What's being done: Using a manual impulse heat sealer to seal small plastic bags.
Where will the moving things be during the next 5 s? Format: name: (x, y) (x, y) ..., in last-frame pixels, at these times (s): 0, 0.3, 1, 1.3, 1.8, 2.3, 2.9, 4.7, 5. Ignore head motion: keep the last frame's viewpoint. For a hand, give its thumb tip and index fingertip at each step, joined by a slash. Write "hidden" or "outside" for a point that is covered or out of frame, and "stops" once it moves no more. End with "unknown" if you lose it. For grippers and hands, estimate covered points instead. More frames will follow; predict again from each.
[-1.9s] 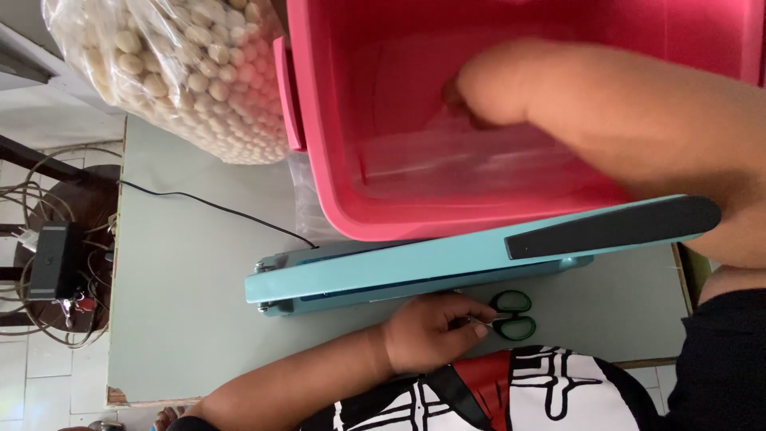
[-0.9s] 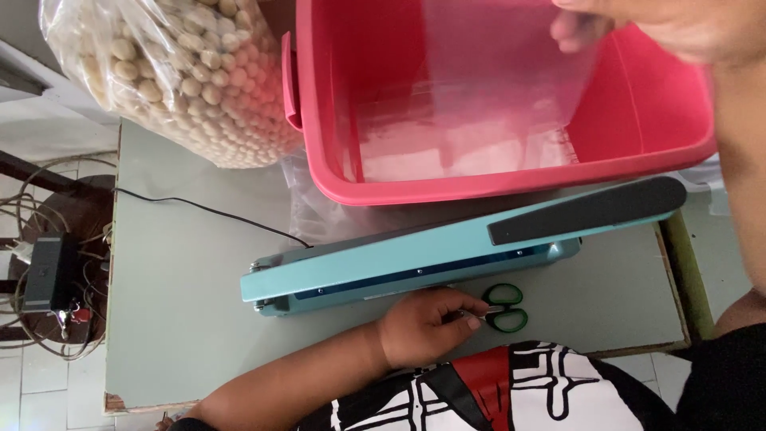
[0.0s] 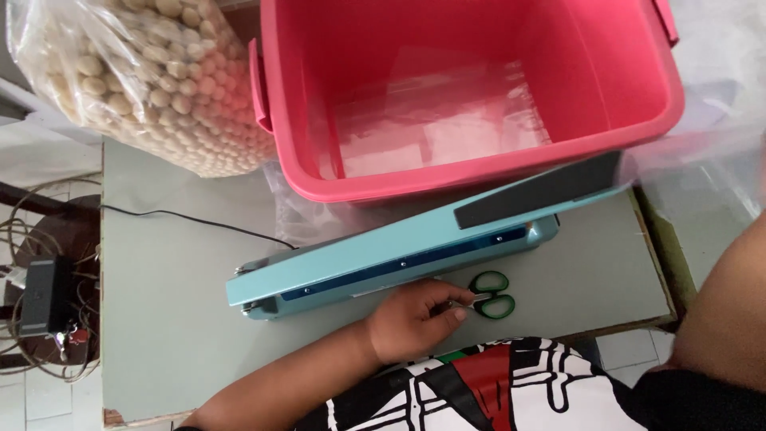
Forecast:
small clear plastic bag: (700, 168) (637, 211) (520, 305) (491, 286) (485, 286) (544, 291) (461, 297) stops
teal impulse heat sealer with black handle: (416, 245) (416, 245) (416, 245) (416, 245) (416, 245) (416, 245) (416, 245) (423, 230) (426, 220)
left hand: (463, 312)/(472, 298) (461, 313)/(472, 298) (456, 317)/(470, 290) (448, 292)/(465, 292) (436, 289)/(455, 297) (427, 295)/(482, 335) (429, 281)/(459, 303) (430, 290)/(464, 308) (432, 291)/(464, 308)
right hand: (624, 222)/(615, 221) (725, 250)/(697, 246) (542, 268)/(574, 282) (504, 251)/(503, 252) (519, 240)/(509, 221) (565, 303)/(565, 289) (506, 331)/(535, 304) (639, 244)/(629, 225) (638, 237)/(606, 200)

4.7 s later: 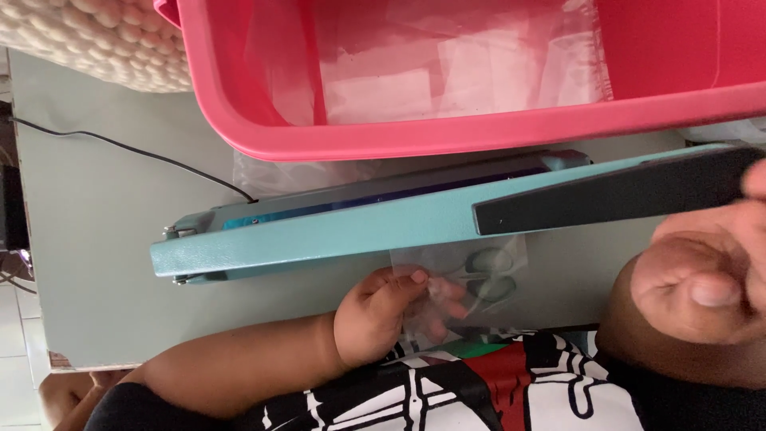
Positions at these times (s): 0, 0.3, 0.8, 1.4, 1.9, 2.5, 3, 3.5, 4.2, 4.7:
left hand: (422, 274)/(460, 295) (424, 274)/(461, 294) (424, 276)/(460, 294) (423, 276)/(462, 293) (424, 277)/(461, 287) (425, 279)/(464, 272) (432, 288)/(468, 279) (434, 291)/(467, 279) (437, 294)/(467, 281) (437, 296)/(467, 283)
right hand: (732, 274)/(713, 235) (742, 271)/(696, 199) (717, 212)/(670, 201) (631, 166)/(654, 212) (568, 182)/(555, 165) (577, 175)/(559, 160) (581, 170)/(559, 163) stops

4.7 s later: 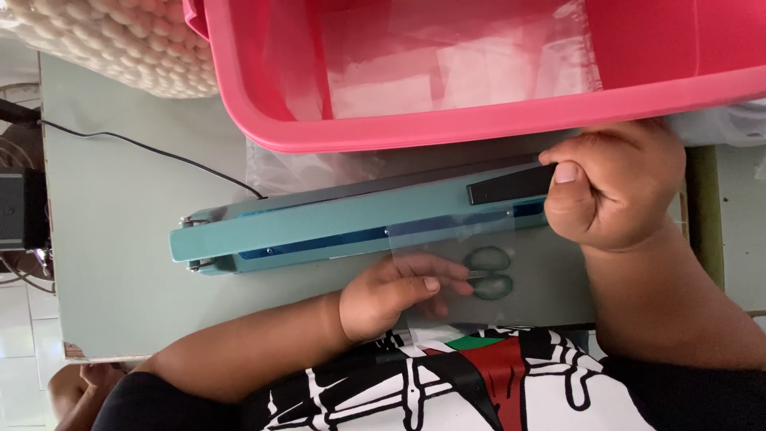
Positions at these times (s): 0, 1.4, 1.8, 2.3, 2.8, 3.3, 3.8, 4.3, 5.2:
teal impulse heat sealer with black handle: (405, 210) (405, 209) (405, 211) (407, 213) (412, 211) (423, 213) stops
right hand: (568, 161)/(546, 157) (569, 166)/(547, 159) (571, 166)/(549, 160) (572, 164)/(552, 161) (603, 196)/(610, 148) (642, 202)/(752, 118) (554, 204)/(555, 191) (510, 226)/(511, 222) (499, 246)/(497, 236)

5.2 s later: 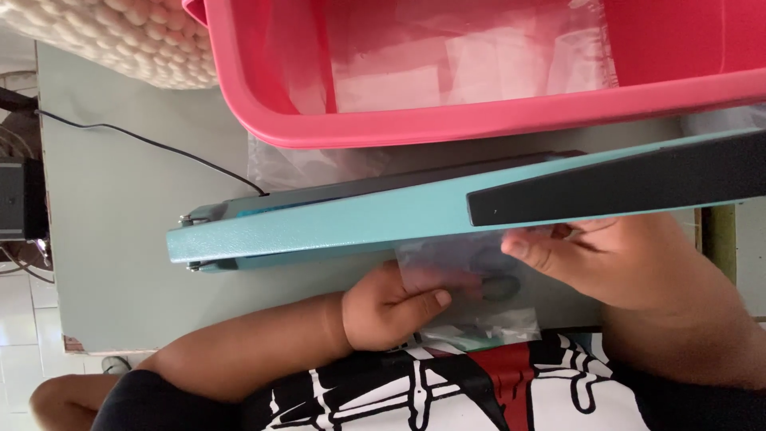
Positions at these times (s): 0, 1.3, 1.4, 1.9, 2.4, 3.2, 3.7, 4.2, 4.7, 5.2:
small clear plastic bag: (467, 285) (453, 278) (453, 279) (462, 282) (460, 276) (482, 264) (481, 258) (487, 337) (437, 330) (455, 292)
left hand: (445, 296)/(474, 281) (399, 254)/(443, 247) (397, 256)/(442, 249) (398, 254)/(445, 257) (400, 255)/(431, 251) (407, 260)/(420, 276) (419, 274)/(432, 275) (437, 270)/(458, 274) (405, 267)/(470, 266) (414, 284)/(467, 257)
right hand: (514, 250)/(510, 239) (499, 267)/(504, 272) (501, 263)/(502, 270) (508, 261)/(512, 269) (516, 271)/(517, 282) (541, 244)/(546, 260) (537, 232)/(531, 216) (471, 295)/(445, 269) (481, 275)/(466, 251) (514, 229)/(516, 212)

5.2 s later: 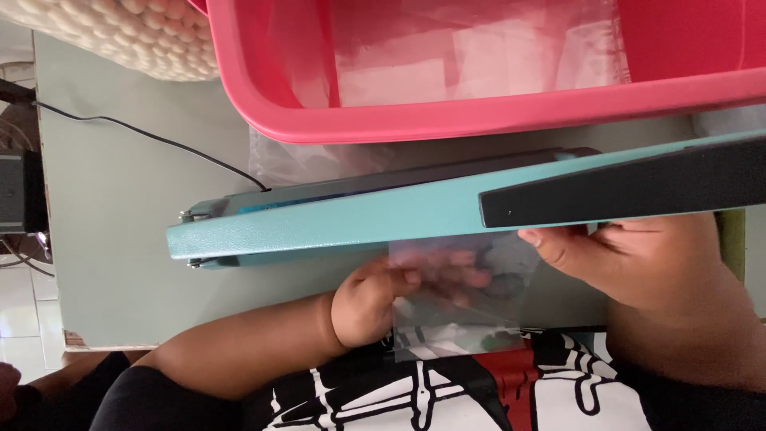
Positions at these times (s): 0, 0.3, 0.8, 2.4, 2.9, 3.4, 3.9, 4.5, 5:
small clear plastic bag: (461, 291) (472, 288) (477, 285) (475, 282) (475, 279) stops
teal impulse heat sealer with black handle: (436, 211) (436, 211) (436, 211) (434, 209) (429, 205) (422, 202) stops
left hand: (418, 282)/(473, 255) (423, 290)/(478, 270) (441, 292)/(486, 274) (432, 300)/(484, 287) (433, 305)/(485, 293) (436, 303)/(488, 288) (434, 307)/(487, 289) (439, 299)/(486, 282) (439, 300)/(486, 283)
right hand: (522, 227)/(526, 210) (526, 225)/(526, 212) (531, 195)/(539, 185) (642, 269)/(721, 193) (650, 170)/(657, 194) (602, 156)/(588, 154) (605, 156)/(581, 153) stops

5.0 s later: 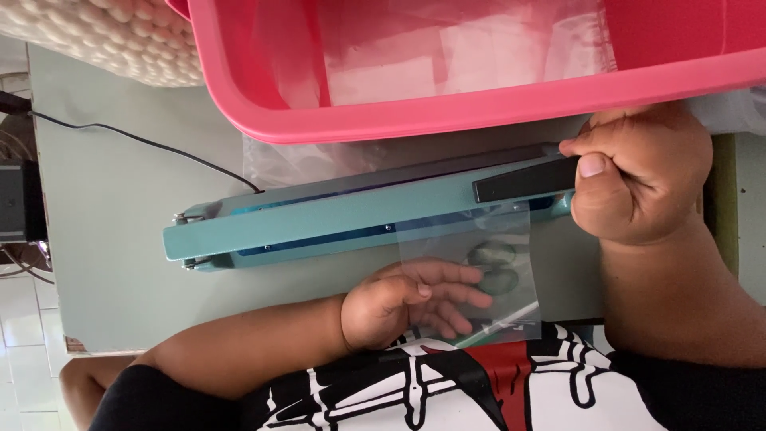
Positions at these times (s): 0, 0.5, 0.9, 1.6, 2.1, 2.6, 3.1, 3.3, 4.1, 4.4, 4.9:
small clear plastic bag: (468, 272) (468, 272) (469, 276) (470, 281) (474, 285) (474, 284) (474, 282) (462, 273) (459, 295) stops
left hand: (430, 295)/(477, 278) (429, 296)/(478, 279) (436, 278)/(478, 283) (434, 283)/(479, 284) (429, 286)/(478, 299) (431, 290)/(479, 297) (432, 291)/(475, 287) (411, 288)/(466, 271) (424, 294)/(442, 267) (432, 303)/(438, 290) (437, 301)/(438, 293)
right hand: (588, 151)/(565, 148) (590, 149)/(566, 147) (591, 158)/(573, 152) (691, 214)/(727, 134) (524, 200)/(511, 162) (524, 205)/(555, 169) (531, 202)/(576, 160) (533, 238)/(563, 168) (493, 278)/(474, 256) (469, 306)/(456, 282) (480, 294)/(477, 281)

